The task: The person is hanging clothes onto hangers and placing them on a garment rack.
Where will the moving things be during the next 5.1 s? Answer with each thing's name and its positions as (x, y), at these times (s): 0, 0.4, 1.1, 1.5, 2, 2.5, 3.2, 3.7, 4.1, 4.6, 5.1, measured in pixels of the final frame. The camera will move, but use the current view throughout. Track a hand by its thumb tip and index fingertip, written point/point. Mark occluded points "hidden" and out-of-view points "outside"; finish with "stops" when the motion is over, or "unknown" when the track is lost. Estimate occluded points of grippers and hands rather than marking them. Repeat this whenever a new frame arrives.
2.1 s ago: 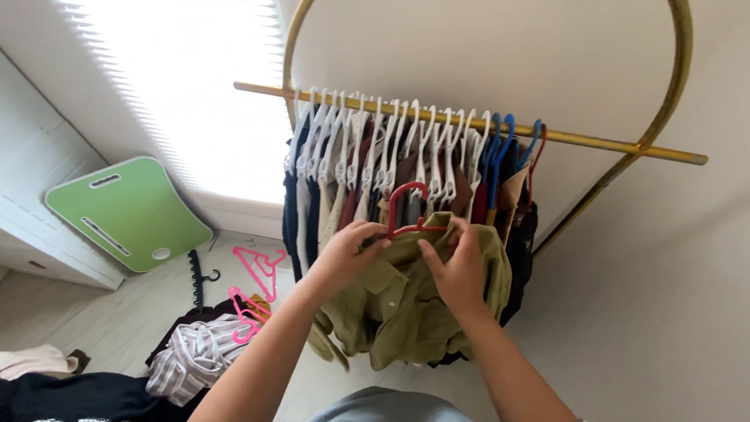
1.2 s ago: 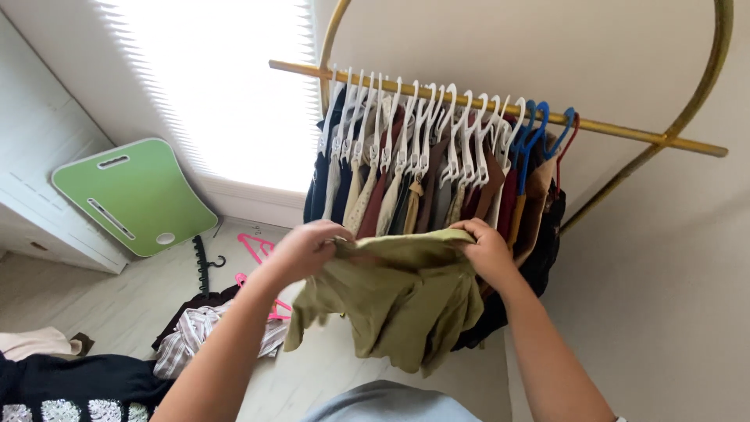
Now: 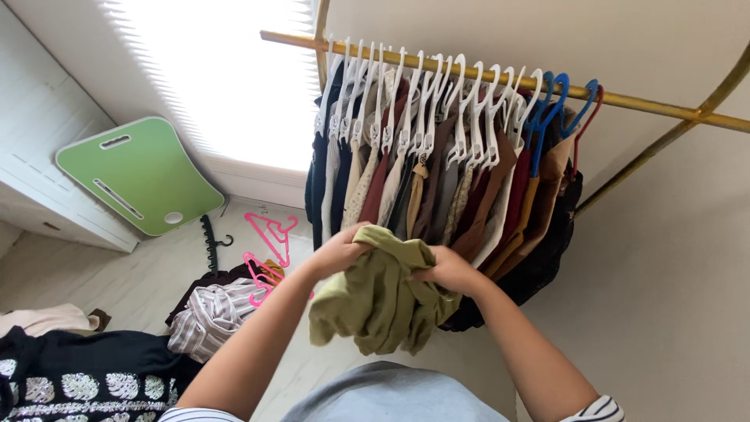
olive green shirt: (381, 293) (384, 279) (401, 267) (392, 268) (385, 279) (384, 281) (356, 287) (338, 279) (355, 266) (348, 277) (356, 251)
red plastic hanger: hidden hidden (398, 239) (389, 234) (378, 236) (370, 245) (394, 257) (415, 260) (440, 230) (407, 212) (389, 200)
left hand: (374, 243)/(382, 239) (358, 236)/(363, 210) (394, 236)/(387, 229) (361, 215)/(359, 213) (333, 223)/(333, 244) (333, 230)/(344, 247) (338, 204)/(351, 211) (353, 187)/(368, 192) (347, 218)/(351, 192) (334, 216)/(363, 192) (300, 191)/(314, 169)
right hand: (411, 280)/(405, 266) (421, 260)/(412, 257) (422, 232)/(417, 202) (445, 233)/(448, 218) (457, 228)/(452, 222) (457, 220)/(449, 211) (410, 270)/(406, 209) (378, 253)/(365, 225) (419, 217)/(416, 202) (416, 209)/(421, 205) (411, 206)/(416, 203)

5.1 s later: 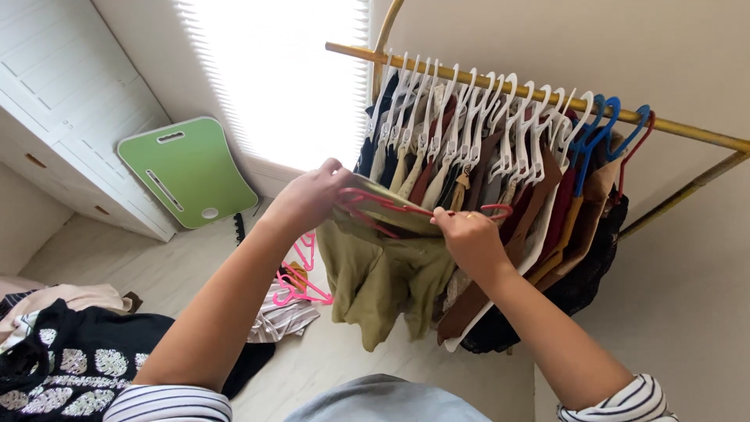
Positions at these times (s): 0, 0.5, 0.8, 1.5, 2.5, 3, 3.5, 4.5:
olive green shirt: (381, 260) (378, 261) (383, 264) (403, 305) (422, 257) (436, 267) (462, 264) (580, 163)
red plastic hanger: (416, 212) (420, 216) (422, 215) (451, 235) (449, 159) (475, 207) (507, 201) outside
left hand: (332, 199)/(347, 179) (339, 171)/(340, 163) (349, 174)/(352, 163) (399, 215)/(415, 190) (372, 180)/(354, 182) (387, 183)/(377, 194) (426, 181)/(421, 177) (479, 31)/outside
right hand: (437, 219)/(442, 217) (445, 232)/(444, 225) (449, 231)/(445, 222) (427, 264)/(427, 265) (503, 189)/(524, 175) (525, 199)/(516, 203) (537, 247)/(545, 214) outside

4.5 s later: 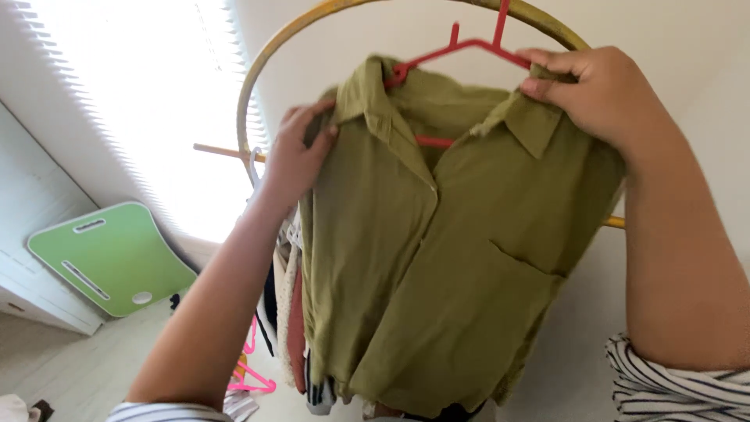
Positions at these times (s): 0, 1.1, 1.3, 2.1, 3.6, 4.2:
olive green shirt: (445, 240) (410, 249) (419, 258) (457, 314) outside outside
red plastic hanger: (471, 47) (464, 71) (523, 87) (590, 173) outside outside
left hand: (334, 126)/(330, 97) (313, 148)/(314, 137) (311, 167)/(309, 126) (377, 198)/(394, 179) (535, 376)/(558, 359) (513, 363)/(507, 336)
right hand: (527, 85)/(530, 59) (508, 132)/(527, 95) (566, 161)/(597, 114) (629, 257)/(671, 208) outside outside

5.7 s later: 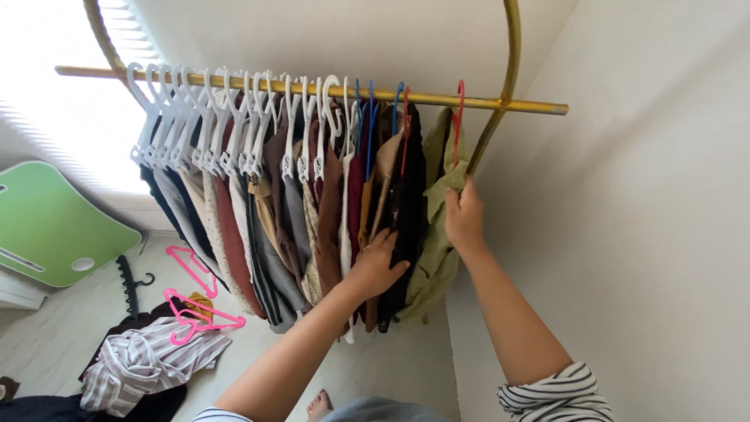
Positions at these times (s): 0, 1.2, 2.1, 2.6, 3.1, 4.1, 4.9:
olive green shirt: (438, 229) (423, 187) (427, 228) (421, 232) (413, 244) (392, 285) (377, 286)
red plastic hanger: (458, 123) (426, 126) (426, 126) (426, 126) (413, 131) (419, 125) hidden
left hand: (405, 265)/(392, 230) (399, 254)/(395, 232) (422, 271)/(407, 260) (420, 264)/(396, 248) (399, 260)/(397, 235) (363, 297)/(363, 287) (162, 374)/(143, 350)
right hand: (450, 187)/(452, 173) (418, 232)/(439, 198) (426, 292)/(438, 266) (422, 163)/(448, 143) (403, 163)/(396, 142) (396, 212)/(410, 182) (228, 313)/(220, 275)

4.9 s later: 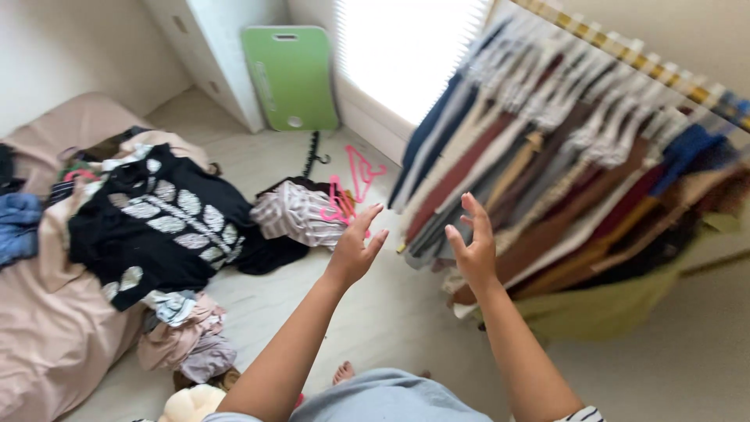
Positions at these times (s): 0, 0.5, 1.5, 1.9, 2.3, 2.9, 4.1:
black top with white leaf pattern: (164, 223) (164, 223) (164, 223) (164, 223) (164, 223) (164, 223) (185, 214)
left hand: (386, 233)/(382, 207) (250, 247)/(239, 223) (129, 215)/(103, 203) (103, 245)/(80, 238) (76, 244)/(55, 237) (78, 250)/(60, 246) (145, 249)/(119, 246)
right hand: (450, 226)/(466, 194) (326, 226)/(335, 188) (214, 170)/(208, 139) (183, 171)/(179, 144) (166, 174)/(166, 147) (158, 171)/(153, 149) (182, 184)/(164, 167)

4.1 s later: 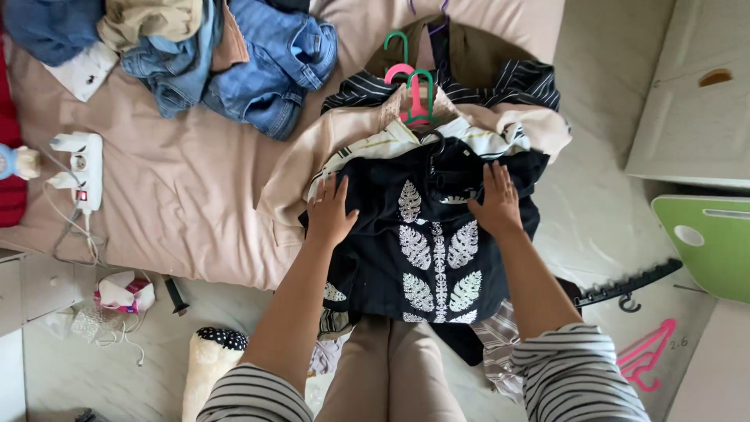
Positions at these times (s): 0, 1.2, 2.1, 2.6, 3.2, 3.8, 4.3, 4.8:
black top with white leaf pattern: (424, 240) (434, 287) (429, 277) outside stops
white striped shirt on green hanger: (393, 141) (430, 186) (423, 187) (401, 200) (414, 255) (483, 310) outside outside
left hand: (355, 213)/(346, 178) (363, 191)/(347, 156) (366, 216)/(373, 202) (344, 232)/(349, 224) (343, 235)/(343, 230) (309, 151)/(291, 94) unknown
right hand: (469, 202)/(488, 163) (489, 259)/(483, 241) (488, 233)/(492, 204) (471, 177)/(492, 133) (527, 194)/(542, 183) outside outside outside

